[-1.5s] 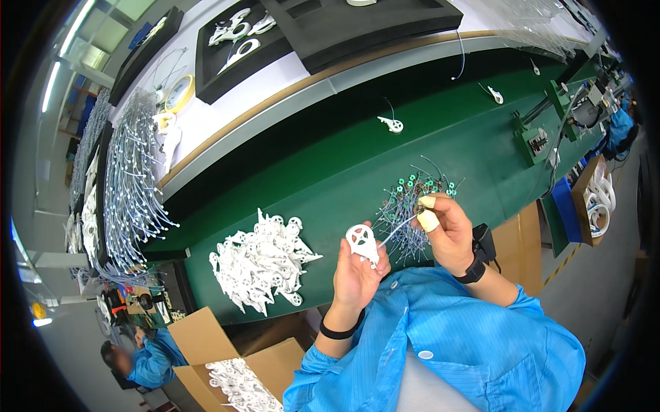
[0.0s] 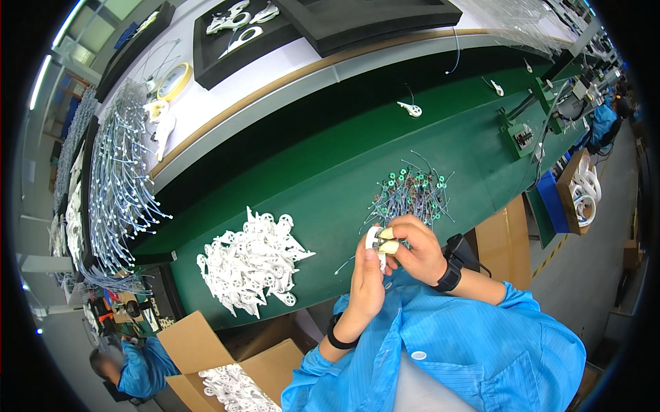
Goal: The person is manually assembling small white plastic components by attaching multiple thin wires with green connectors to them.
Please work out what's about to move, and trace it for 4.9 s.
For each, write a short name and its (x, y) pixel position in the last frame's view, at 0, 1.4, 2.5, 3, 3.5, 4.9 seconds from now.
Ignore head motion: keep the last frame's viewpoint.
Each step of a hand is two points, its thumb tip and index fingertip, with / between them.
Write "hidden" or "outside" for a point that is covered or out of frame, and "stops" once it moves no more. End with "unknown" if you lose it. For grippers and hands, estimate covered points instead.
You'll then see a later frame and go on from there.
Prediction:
white plastic housing: (373, 242) (356, 240) (440, 102) stops
white plastic housing: hidden hidden hidden (248, 259) (290, 261) (375, 236)
thin wire with green connector: (358, 254) (358, 235) (447, 91) stops
left hand: (367, 251)/(375, 228) (333, 236)/(373, 243) (261, 247)/(248, 245) (252, 261)/(241, 258) (280, 258)/(275, 246) (357, 231)/(385, 224)
right hand: (393, 247)/(387, 235) (385, 236)/(376, 222) (363, 172)/(368, 163) (432, 210)/(433, 206) (414, 205)/(424, 192) (438, 208)/(439, 186)

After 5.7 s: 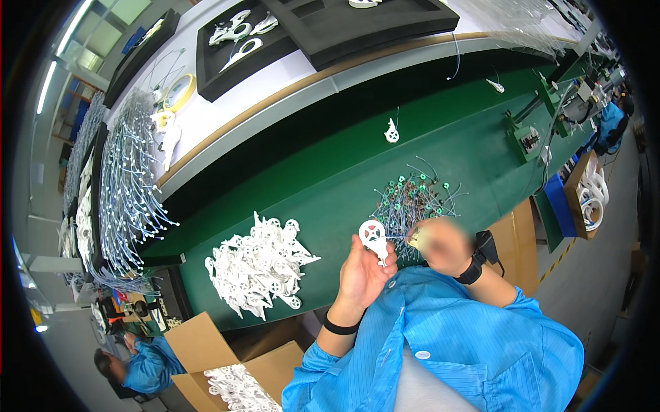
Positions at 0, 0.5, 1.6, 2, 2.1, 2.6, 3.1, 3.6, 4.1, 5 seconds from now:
white plastic housing: (373, 238) (380, 238) (381, 243) (382, 240) (381, 238) (355, 244) (350, 211) (348, 157) stops
thin wire with green connector: (395, 238) (370, 235) (356, 258) (359, 255) (356, 255) (357, 238) (350, 211) (335, 170) stops
left hand: (354, 234)/(378, 225) (364, 239)/(377, 221) (378, 250)/(372, 224) (378, 246)/(372, 224) (377, 245)/(373, 224) (342, 239)/(373, 242) (343, 213)/(359, 223) (286, 214)/(290, 215) (281, 262)/(283, 261) (255, 242)/(251, 255)
right hand: (417, 241)/(418, 232) (396, 247)/(392, 236) (390, 247)/(388, 235) (391, 240)/(389, 235) (388, 239)/(387, 235) (384, 236)/(378, 224) (376, 231)/(373, 216) (435, 221)/(437, 216) (412, 190)/(413, 184) (458, 193)/(456, 191)

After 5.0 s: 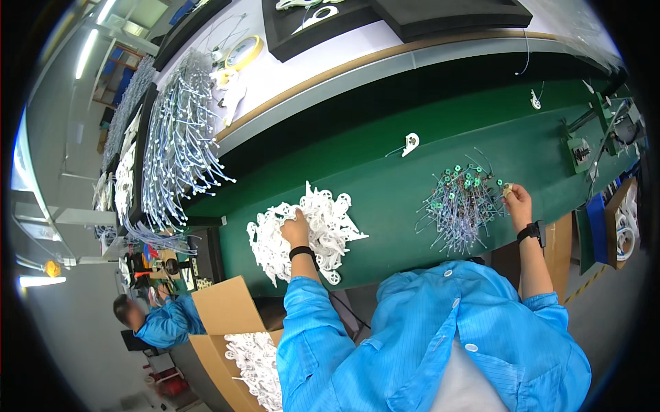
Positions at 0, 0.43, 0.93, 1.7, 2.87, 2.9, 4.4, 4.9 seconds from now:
white plastic housing: hidden (292, 204) (435, 208) (442, 216) (465, 206) (465, 204) (459, 204) (403, 147)
thin wire with green connector: (497, 198) (503, 189) (477, 207) (484, 210) (442, 222) (440, 221) (464, 198) (404, 144)
left hand: (299, 211)/(293, 223) (291, 203)/(288, 205) (423, 216)/(424, 198) (409, 211)/(427, 202) (450, 219)/(448, 195) (451, 218)/(448, 195) (432, 210)/(446, 208) (377, 148)/(390, 159)
right hand: (507, 190)/(505, 187) (512, 184)/(512, 175) (498, 213)/(492, 193) (495, 224)/(497, 203) (461, 217)/(463, 207) (461, 216)/(463, 208) (451, 212)/(448, 207) (462, 209)/(464, 203)

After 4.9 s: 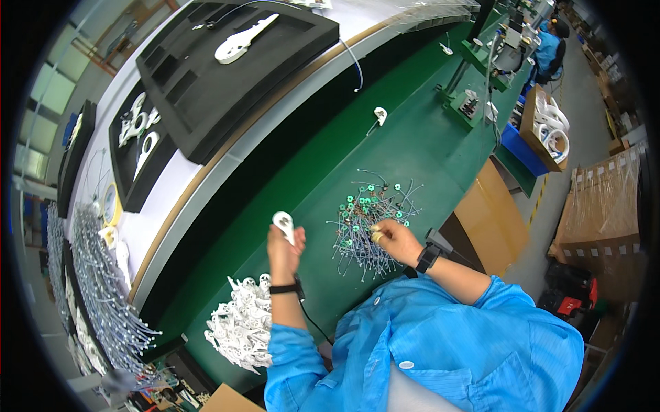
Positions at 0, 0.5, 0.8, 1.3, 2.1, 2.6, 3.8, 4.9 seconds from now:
white plastic housing: (284, 225) (333, 147) stops
thin wire with green connector: hidden hidden hidden (413, 188) (366, 254) (361, 255) (334, 281) (345, 261)
left hand: (270, 224)/(289, 226) (258, 289)/(269, 288) (269, 320)/(273, 317) (262, 304)/(251, 313) (309, 274)/(329, 257) (307, 278)/(324, 255) (338, 278)/(334, 254) (318, 282)/(357, 269)
right hand: (374, 237)/(374, 230) (358, 190)/(369, 189) (365, 183)/(370, 177) (419, 179)/(415, 172) (395, 261)/(388, 247) (388, 262)/(382, 251) (356, 267)/(345, 265) (362, 274)/(347, 265)

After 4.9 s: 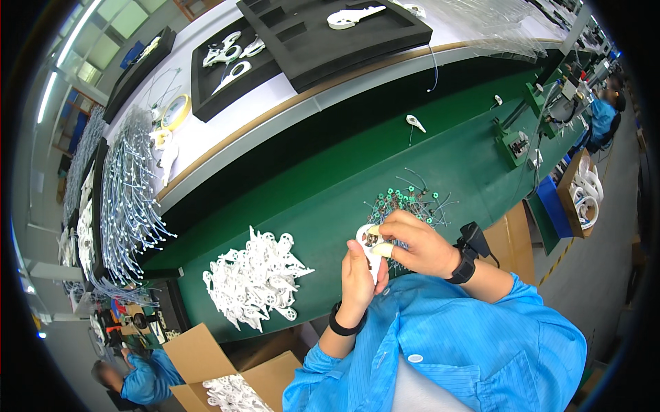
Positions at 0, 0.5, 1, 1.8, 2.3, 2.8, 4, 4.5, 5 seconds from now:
white plastic housing: (369, 244) (362, 239) (297, 189) (392, 130) stops
white plastic housing: hidden hidden hidden hidden hidden (313, 260) (359, 239) (374, 236) (368, 242)
thin wire with green connector: (371, 239) (353, 238) (292, 193) (359, 152) (403, 127) stops
thin wire with green connector: hidden hidden hidden hidden (428, 205) (417, 220) (389, 234) (355, 244) (370, 240)
left hand: (347, 240)/(384, 243) (355, 239)/(376, 241) (279, 187)/(304, 193) (277, 282)/(279, 280) (287, 263)/(272, 267) (310, 261)/(307, 250) (341, 241)/(355, 226) (379, 251)/(369, 225) (363, 248)/(373, 236)
right hand: (389, 245)/(380, 232) (377, 238)/(376, 237) (403, 233)/(407, 221) (404, 204)/(402, 201) (435, 193)/(433, 187) (441, 209)/(436, 196) (417, 239)/(414, 226) (388, 243)/(384, 233) (381, 249)/(376, 236)

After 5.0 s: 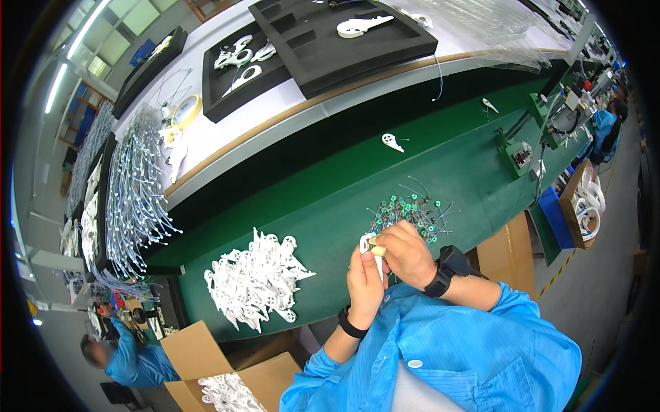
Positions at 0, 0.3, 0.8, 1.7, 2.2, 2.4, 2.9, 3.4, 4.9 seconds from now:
white plastic housing: (370, 247) (368, 247) (365, 251) (364, 137) stops
white plastic housing: hidden hidden hidden hidden (252, 280) (222, 294) (305, 276) (335, 257) (368, 243)
thin wire with green connector: (371, 244) (355, 264) (367, 245) (364, 126) stops
thin wire with green connector: hidden hidden hidden hidden hidden hidden hidden (418, 229) (391, 240)
left hand: (365, 252)/(375, 241) (373, 254)/(373, 238) (349, 249)/(373, 255) (288, 276)/(276, 281) (252, 272)/(252, 271) (217, 289)/(217, 281) (301, 277)/(293, 264) (322, 255)/(341, 239) (350, 235)/(373, 222)
right hand: (382, 253)/(377, 241) (385, 250)/(378, 241) (382, 251)/(375, 239) (382, 191)/(381, 187) (428, 216)/(428, 213) (432, 206)/(433, 201) (414, 204)/(408, 198) (423, 220)/(419, 215) (412, 250)/(410, 237)

